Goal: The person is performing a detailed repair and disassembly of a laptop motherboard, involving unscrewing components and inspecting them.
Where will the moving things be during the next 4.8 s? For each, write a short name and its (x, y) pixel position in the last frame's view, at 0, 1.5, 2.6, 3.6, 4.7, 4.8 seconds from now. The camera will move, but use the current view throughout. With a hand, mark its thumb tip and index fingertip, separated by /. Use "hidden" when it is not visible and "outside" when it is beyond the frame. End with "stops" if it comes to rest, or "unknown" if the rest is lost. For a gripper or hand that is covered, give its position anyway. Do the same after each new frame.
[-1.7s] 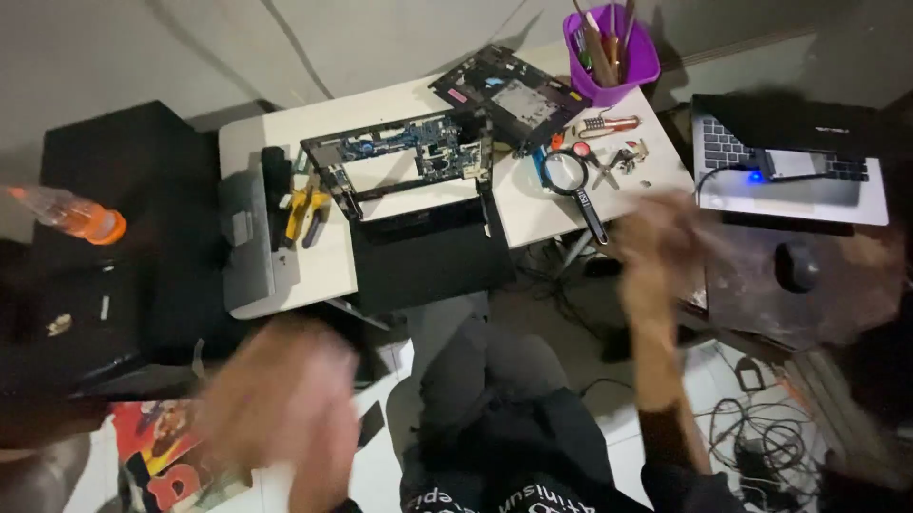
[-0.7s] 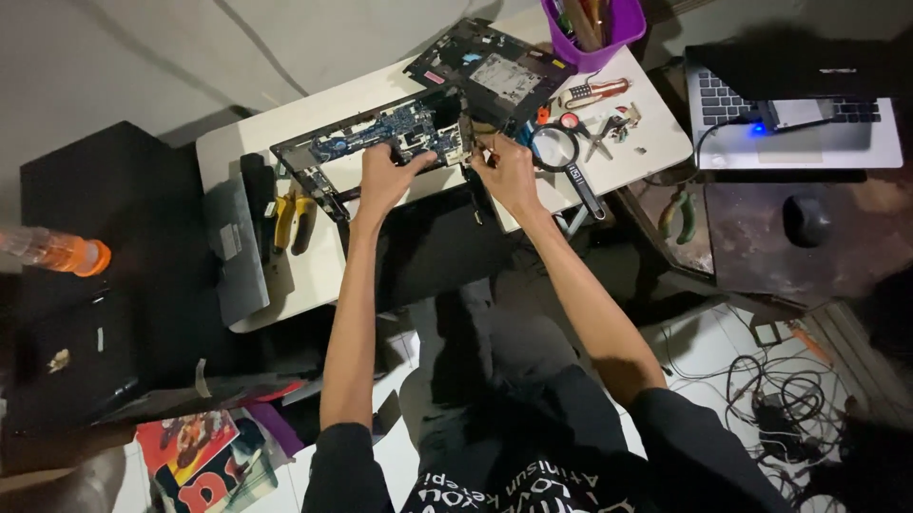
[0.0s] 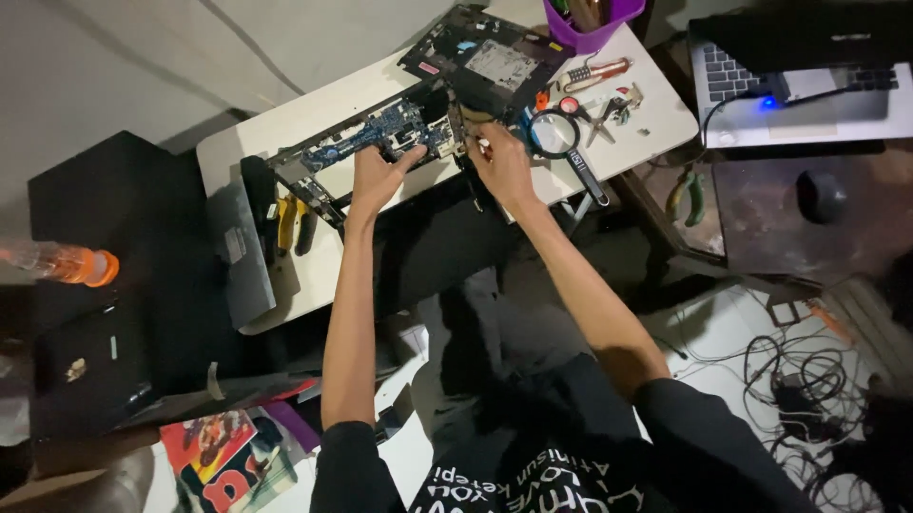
small orange-and-black screwdriver: (479, 141) (483, 159) (500, 157) (485, 170) (496, 173) (493, 173)
left hand: (432, 144)/(404, 156) (444, 133)/(403, 175) (431, 146)/(392, 185) stops
right hand: (471, 145)/(474, 136) (486, 167)/(473, 149) (492, 160)/(479, 155) (489, 179)/(478, 163) stops

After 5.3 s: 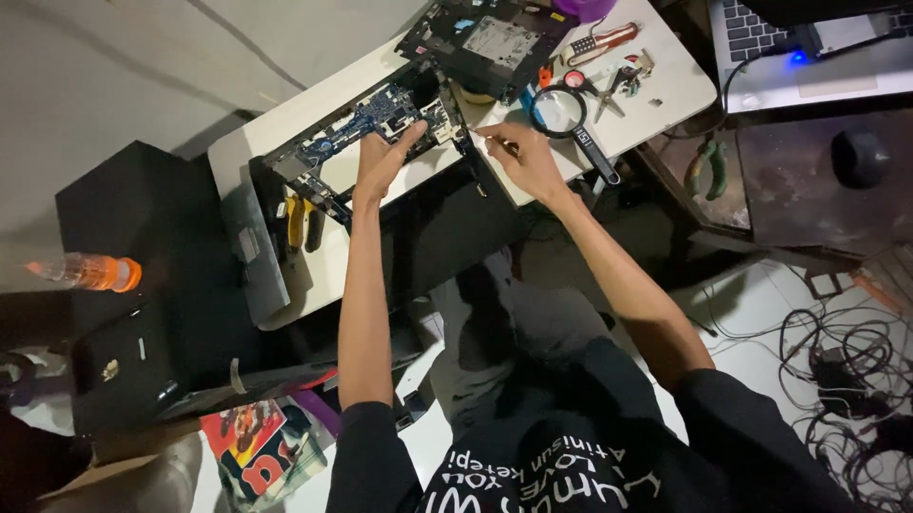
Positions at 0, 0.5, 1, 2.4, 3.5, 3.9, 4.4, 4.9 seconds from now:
small orange-and-black screwdriver: (502, 143) (496, 141) (484, 136) (493, 115) (491, 124) (489, 121) (475, 125) (476, 119)
right hand: (490, 142)/(481, 131) (491, 136)/(477, 126) (484, 138)/(470, 126) (489, 122)/(472, 121) (490, 127)/(468, 120) (495, 122)/(485, 119) (452, 150)/(480, 134) (470, 129)/(485, 129)

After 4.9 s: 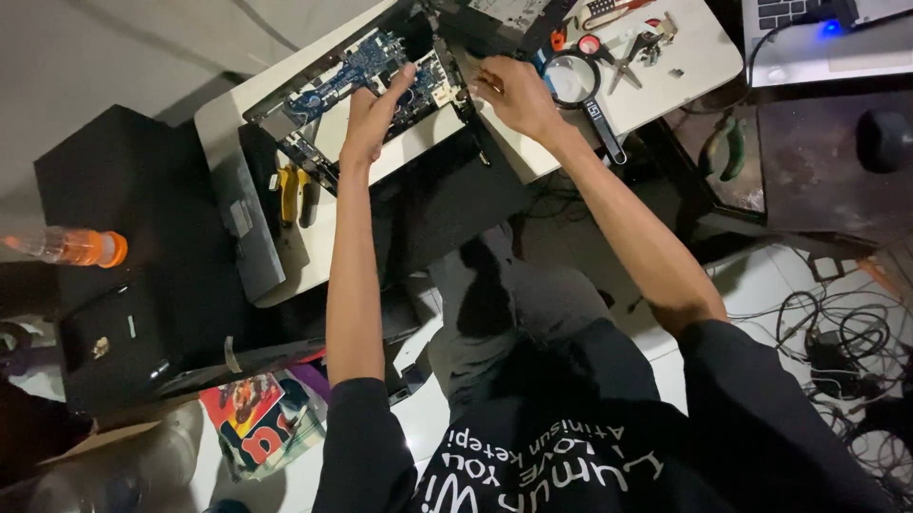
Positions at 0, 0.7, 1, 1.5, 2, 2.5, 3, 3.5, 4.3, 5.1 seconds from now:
small orange-and-black screwdriver: (484, 77) (503, 121) (500, 123) (489, 91) (500, 91) (509, 112) (507, 115) (503, 113) (495, 114) (495, 107)
left hand: (410, 68)/(375, 118) (405, 60)/(382, 104) (401, 59)/(386, 98) (406, 61)/(374, 88) (408, 64)/(371, 87) (410, 62)/(380, 89) (409, 63)/(377, 90) (408, 64)/(383, 91) (409, 68)/(389, 95) (411, 72)/(378, 92)
right hand: (476, 88)/(493, 89) (498, 129)/(500, 126) (500, 134)/(497, 125) (469, 99)/(483, 104) (489, 95)/(484, 90) (508, 116)/(501, 107) (506, 121)/(498, 111) (505, 117)/(498, 113) (490, 119)/(484, 106) (497, 105)/(494, 104)

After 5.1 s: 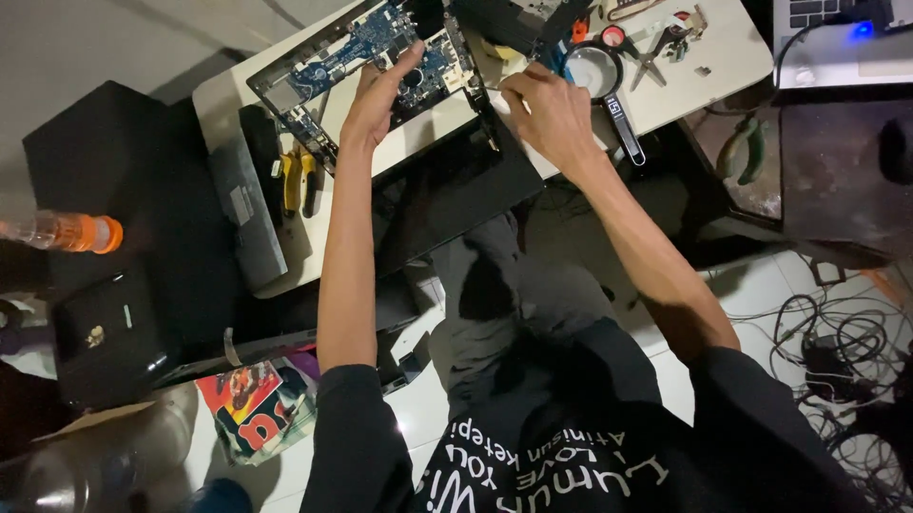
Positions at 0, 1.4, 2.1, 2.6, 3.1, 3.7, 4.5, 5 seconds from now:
opened black laptop with exposed blue motherboard: (367, 54) (377, 77) (377, 76) (376, 74) (380, 76) (379, 79) (378, 82) (368, 81)
small orange-and-black screwdriver: (509, 94) (500, 75) (510, 72) (505, 78) (502, 95) (499, 103) (498, 106) (506, 99)
left hand: (423, 52)/(386, 72) (439, 82)/(417, 113) (439, 79)/(403, 116) (437, 75)/(411, 114) (439, 78)/(410, 114) (440, 87)/(432, 107) (443, 92)/(411, 103) (439, 82)/(415, 108)
right hand: (512, 92)/(509, 91) (514, 71)/(505, 75) (508, 71)/(506, 67) (506, 74)/(504, 68) (522, 95)/(510, 87) (522, 115)/(500, 100) (509, 115)/(498, 109) (519, 110)/(495, 104)

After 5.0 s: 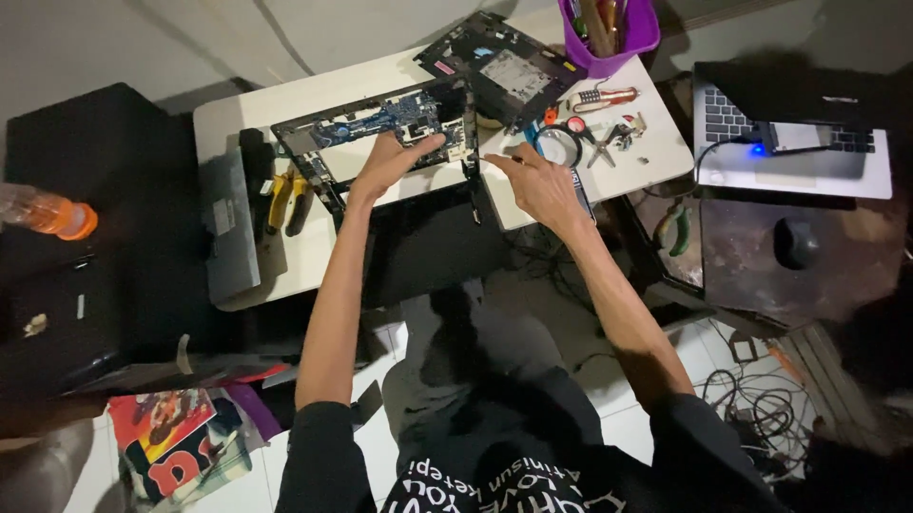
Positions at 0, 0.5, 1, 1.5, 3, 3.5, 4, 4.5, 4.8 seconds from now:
left hand: (451, 134)/(419, 156) (449, 138)/(403, 142) (448, 130)/(410, 165) (448, 132)/(417, 160) (450, 136)/(408, 165) (446, 141)/(411, 167) (446, 142)/(402, 168) stops

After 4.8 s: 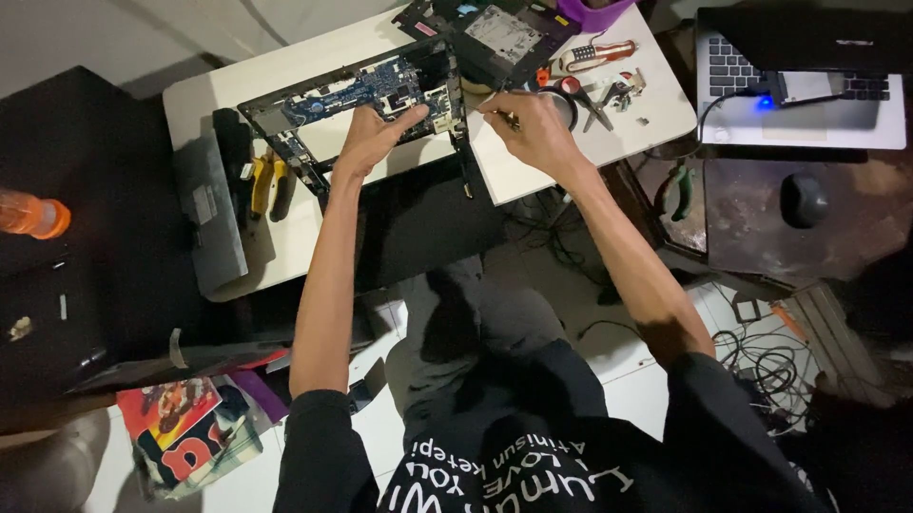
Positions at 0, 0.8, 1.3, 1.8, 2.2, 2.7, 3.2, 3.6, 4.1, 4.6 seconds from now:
small orange-and-black screwdriver: (501, 115) (480, 122) (489, 136) (493, 117) (484, 109) (484, 109) (483, 110) (490, 116) (501, 123) (504, 157)
left hand: (424, 111)/(380, 142) (418, 112)/(380, 145) (418, 111)/(379, 143) (419, 112)/(402, 137) (420, 111)/(377, 144) (419, 111)/(375, 143) (426, 112)/(391, 149) (426, 111)/(396, 143) (425, 119)/(391, 153) (403, 154)/(404, 121)
right hand: (493, 118)/(486, 111) (483, 130)/(479, 113) (490, 142)/(477, 121) (468, 120)/(476, 120) (473, 120)/(480, 114) (471, 121)/(482, 114) (473, 122)/(482, 117) (473, 121)/(480, 119) (479, 132)/(479, 119) (473, 175)/(476, 155)

